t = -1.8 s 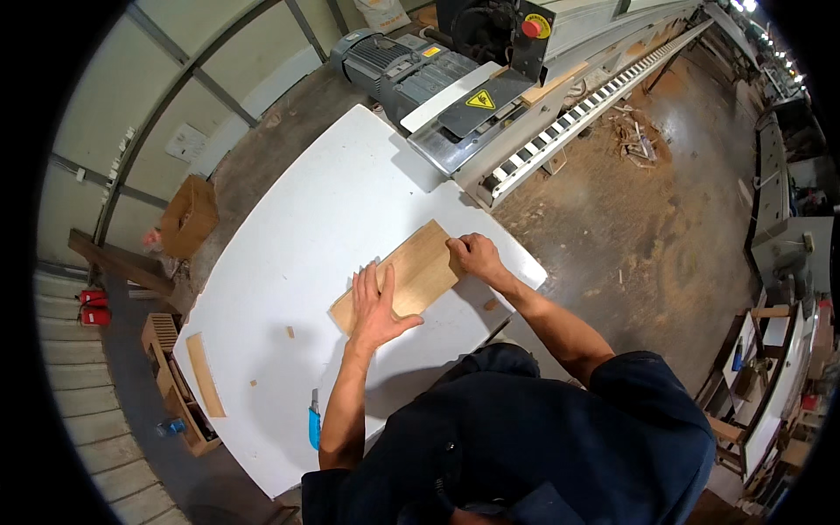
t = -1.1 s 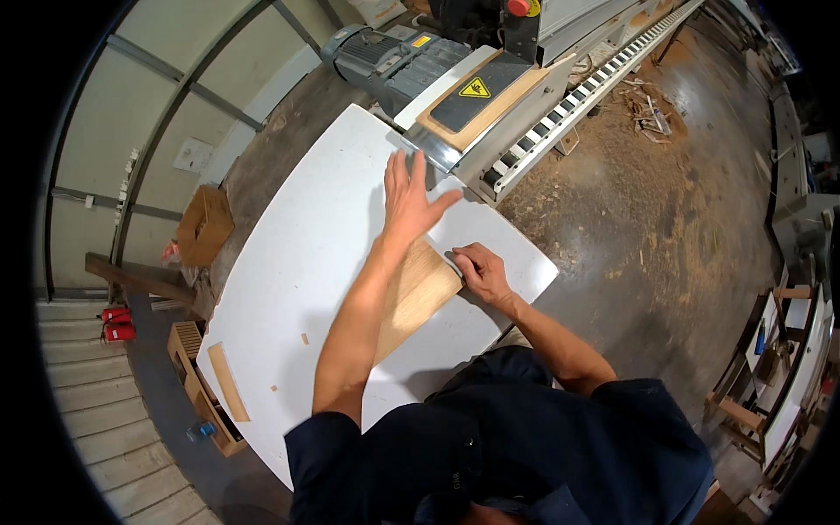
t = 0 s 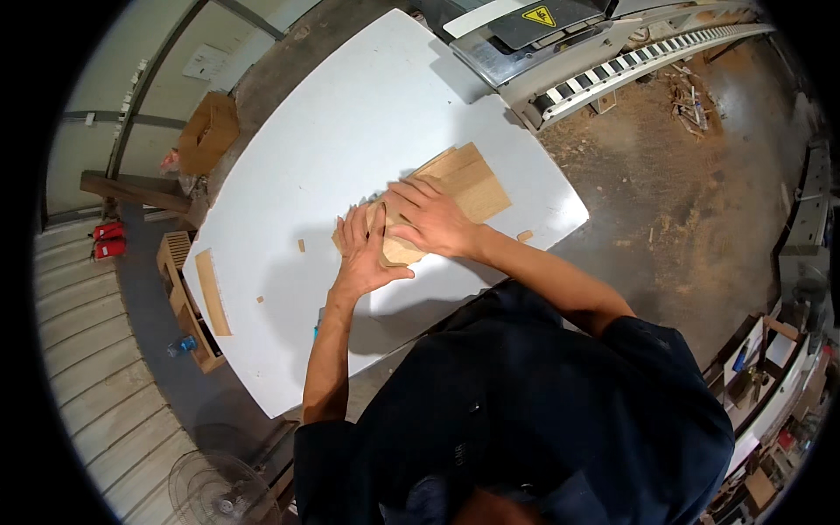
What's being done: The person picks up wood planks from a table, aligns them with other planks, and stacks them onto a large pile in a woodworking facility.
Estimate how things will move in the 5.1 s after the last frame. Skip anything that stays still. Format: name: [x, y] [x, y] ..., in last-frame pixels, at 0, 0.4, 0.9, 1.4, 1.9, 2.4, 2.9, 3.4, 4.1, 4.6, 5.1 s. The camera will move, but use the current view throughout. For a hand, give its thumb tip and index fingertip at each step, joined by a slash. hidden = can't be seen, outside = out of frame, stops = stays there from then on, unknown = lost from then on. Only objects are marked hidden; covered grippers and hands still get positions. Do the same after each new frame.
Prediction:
stack of light wood planks: [427, 207] [427, 207] [414, 218] [405, 221] [407, 217] [410, 220] [418, 215] [418, 215] [418, 215] [411, 218] [405, 209]
light wood plank: [420, 203] [418, 212] [413, 215] [405, 218] [407, 214] [411, 217] [418, 212] [418, 212] hidden hidden hidden
light wood plank: hidden hidden hidden hidden hidden hidden [540, 32] [483, 74] [417, 216] [410, 217] [414, 225]
left hand: [410, 274]/[382, 206] [411, 273]/[381, 207] [377, 245]/[337, 232] [364, 245]/[350, 232] [362, 249]/[351, 238] [358, 243]/[341, 235] [489, 118]/[452, 59] [463, 130]/[440, 59] [401, 278]/[381, 211] [370, 248]/[361, 243] [375, 250]/[354, 236]
right hand: [397, 231]/[391, 198] [436, 143]/[447, 112] [491, 158]/[489, 162] [465, 170]/[465, 169] [460, 175]/[460, 166] [466, 169]/[465, 164] [502, 163]/[501, 156] [502, 167]/[500, 162] [414, 153]/[426, 121] [459, 164]/[475, 178] [464, 189]/[465, 161]

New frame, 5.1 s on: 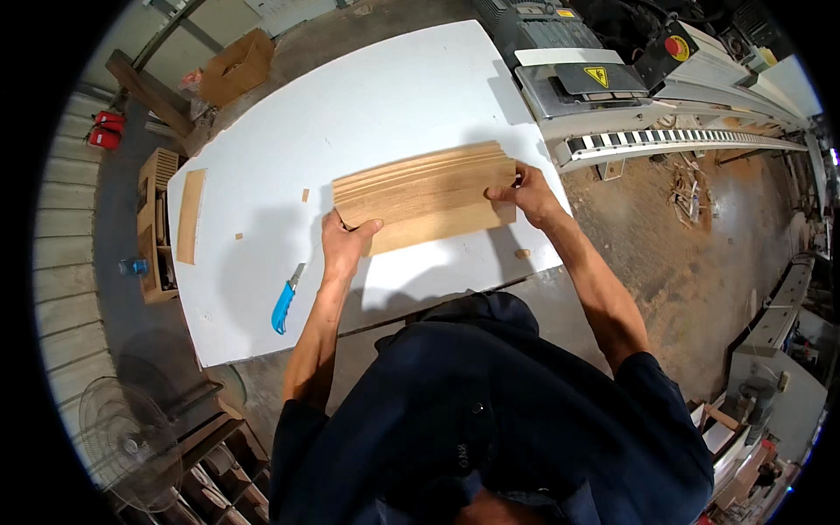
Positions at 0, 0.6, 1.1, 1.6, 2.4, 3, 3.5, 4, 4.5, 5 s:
stack of light wood planks: [427, 193] [429, 195] [430, 196] [442, 198] [681, 514] outside outside outside outside outside
light wood plank: [430, 210] [433, 218] [433, 219] hidden hidden outside outside outside outside outside
left hand: [378, 224]/[360, 206] [380, 235]/[351, 204] [374, 238]/[351, 208] [366, 236]/[354, 208] [711, 357]/[726, 356] outside outside outside outside outside
right hand: [483, 195]/[489, 172] [483, 210]/[504, 156] [498, 209]/[504, 167] [504, 227]/[517, 178] outside outside outside outside outside outside

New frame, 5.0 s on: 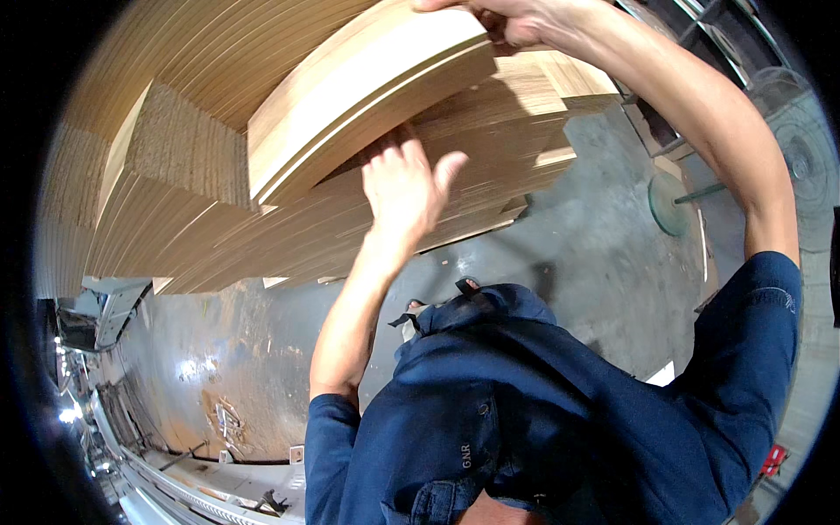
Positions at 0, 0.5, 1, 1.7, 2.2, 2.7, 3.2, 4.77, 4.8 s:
stack of light wood planks: [364, 98] [376, 95] [362, 114] [329, 126] [322, 121] [333, 112] [337, 101] [248, 185] [248, 185]
light wood plank: [354, 81] [368, 81] [358, 106] [326, 120] [321, 116] [331, 109] [336, 97] [248, 185] [248, 185]
left hand: [466, 163]/[411, 157] [607, 150]/[583, 97] [464, 188]/[430, 152] [333, 142]/[277, 129] [282, 172]/[215, 188] [238, 250]/[228, 271] [168, 243]/[160, 275] [368, 253]/[324, 246] [368, 253]/[324, 246]
right hand: [419, 10]/[436, 15] [426, 20]/[443, 34] [450, 53]/[458, 63] [463, 43]/[435, 53] [481, 40]/[454, 49] [494, 29]/[446, 49] [497, 31]/[471, 43] [449, 143]/[451, 66] [426, 177]/[422, 89]

